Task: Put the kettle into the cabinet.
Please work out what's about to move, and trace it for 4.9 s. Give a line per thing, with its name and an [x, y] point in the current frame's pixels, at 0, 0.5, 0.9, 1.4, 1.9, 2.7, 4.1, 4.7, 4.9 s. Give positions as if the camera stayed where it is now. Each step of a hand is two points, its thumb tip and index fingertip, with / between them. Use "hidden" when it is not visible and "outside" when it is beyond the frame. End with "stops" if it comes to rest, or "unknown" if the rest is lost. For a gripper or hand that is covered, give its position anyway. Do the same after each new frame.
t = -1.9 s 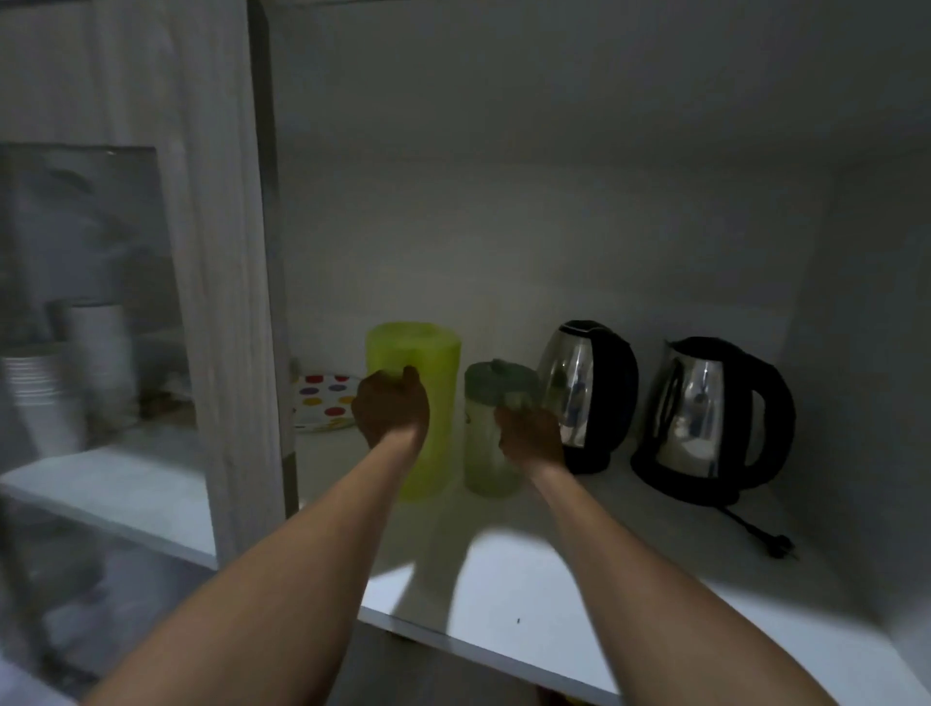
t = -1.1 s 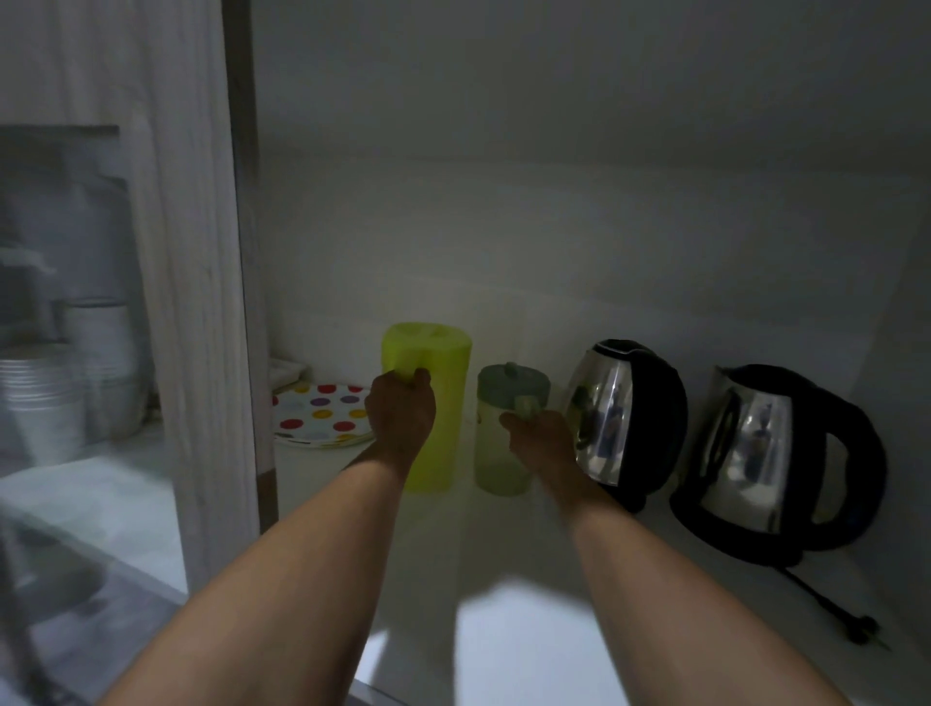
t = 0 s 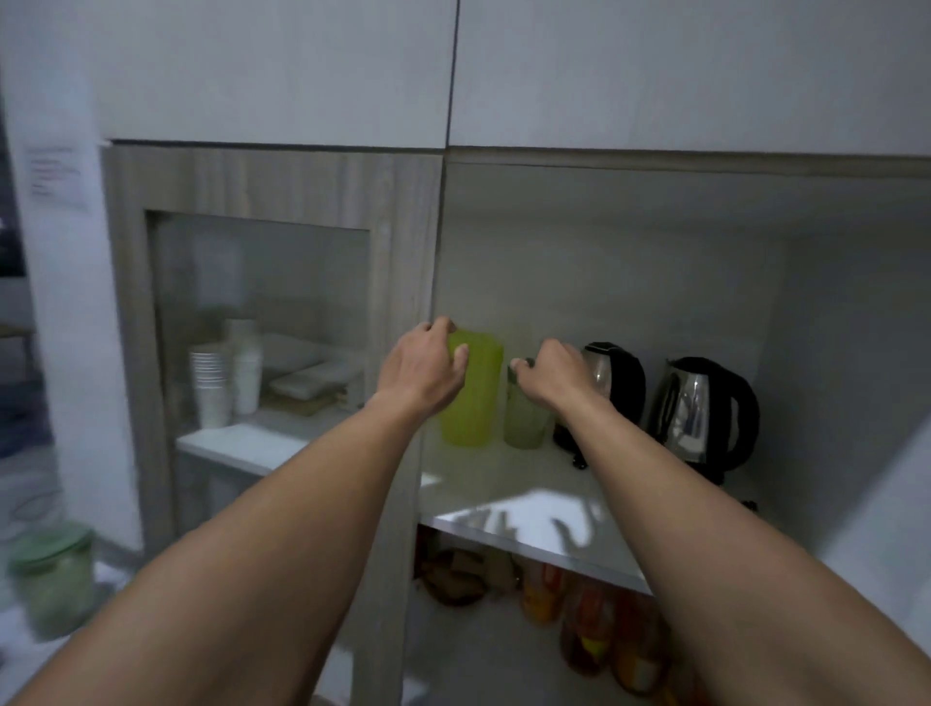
clear pitcher with green lid: hidden hidden outside outside outside outside outside outside [36, 701]
left hand: [464, 343]/[450, 330] [147, 361]/[129, 337] outside unknown
right hand: [515, 359]/[540, 363] [285, 349]/[327, 317] outside outside outside outside outside outside outside

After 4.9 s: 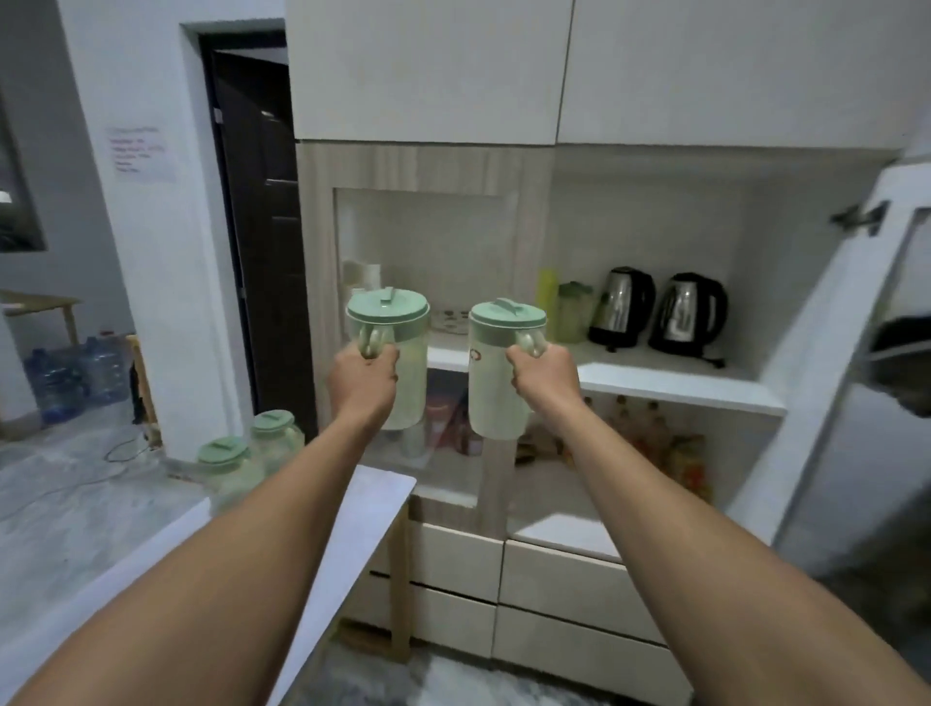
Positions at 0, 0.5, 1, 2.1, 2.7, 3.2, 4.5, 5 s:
clear pitcher with green lid: [390, 357] [561, 349] [606, 326] [580, 321] [576, 315] stops
clear pitcher with green lid: [503, 368] [673, 377] [695, 341] [625, 325] [619, 319] stops
left hand: [387, 347]/[394, 359] [561, 338]/[564, 353] [608, 315]/[610, 324] [582, 316]/[584, 321] [581, 309]/[577, 318] [594, 303]/[572, 305] [360, 342]/[331, 338] [287, 406]/[256, 406]
right hand: [510, 349]/[510, 362] [687, 359]/[687, 374] [708, 328]/[707, 338] [628, 317]/[625, 322] [615, 315]/[617, 322] [634, 303]/[650, 310] [394, 340]/[403, 328] [322, 387]/[322, 379]

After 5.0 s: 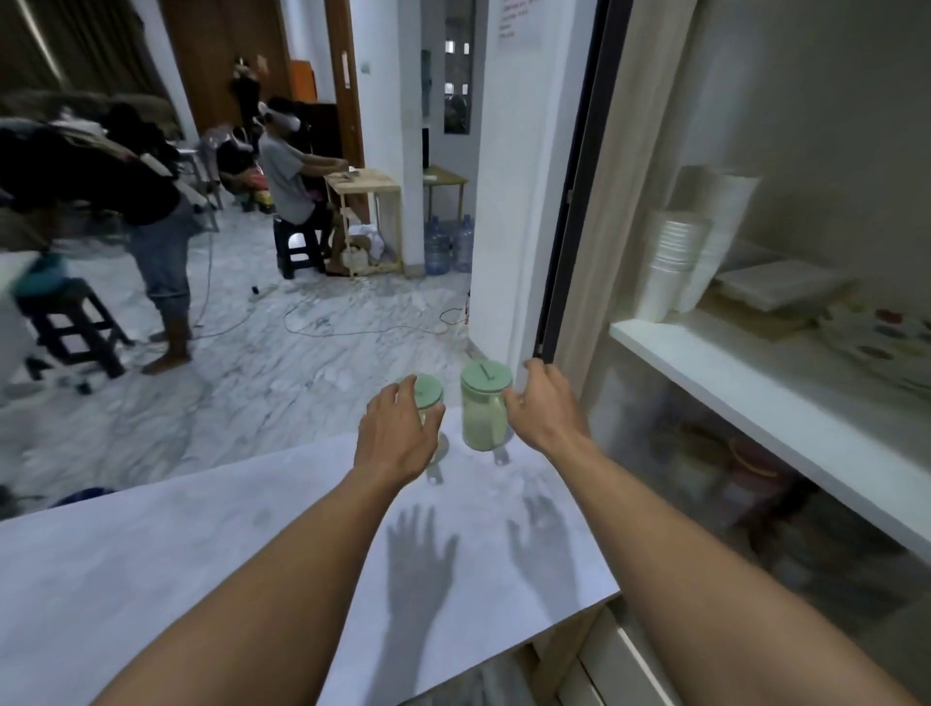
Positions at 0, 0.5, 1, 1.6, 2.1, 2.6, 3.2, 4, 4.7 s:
clear pitcher with green lid: [428, 408] [418, 406] [417, 406] [389, 373] [399, 337] [486, 380] hidden hidden hidden
clear pitcher with green lid: [486, 405] [486, 404] [485, 404] [480, 383] [541, 356] [757, 486] hidden hidden hidden
left hand: [437, 400]/[410, 376] [437, 427]/[408, 421] [432, 418]/[429, 429] [393, 381]/[392, 392] [391, 334]/[393, 348] [475, 387]/[479, 407] unknown
right hand: [510, 387]/[526, 370] [492, 415]/[508, 402] [482, 410]/[486, 421] [481, 380]/[482, 389] [539, 343]/[536, 358] [803, 490]/[771, 510] unknown

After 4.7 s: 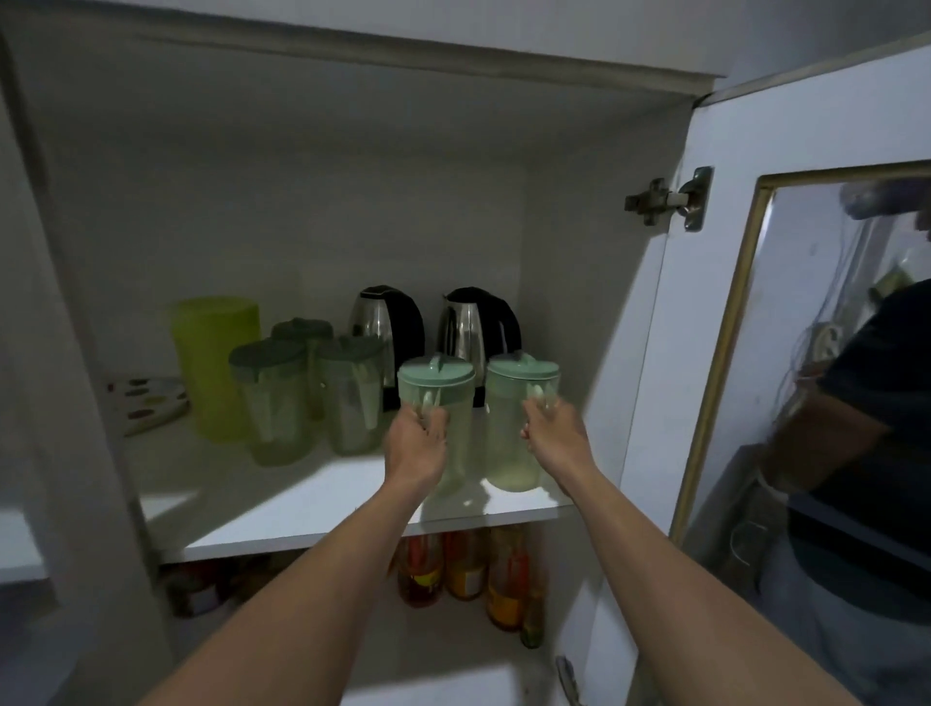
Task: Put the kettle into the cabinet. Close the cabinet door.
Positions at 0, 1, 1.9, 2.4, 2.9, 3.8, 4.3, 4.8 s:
clear pitcher with green lid: [438, 419] [442, 379] [396, 405] stops
clear pitcher with green lid: [519, 421] [508, 383] [495, 419] stops
wood-framed glass cabinet door: [807, 422] [807, 422] [807, 422] [807, 422] outside outside [717, 690] [424, 519]
left hand: [436, 410]/[438, 423] [453, 368]/[429, 376] [482, 324]/[468, 329] [752, 191]/[720, 211] unknown
right hand: [527, 399]/[523, 410] [504, 371]/[510, 391] [550, 372]/[574, 349] outside unknown

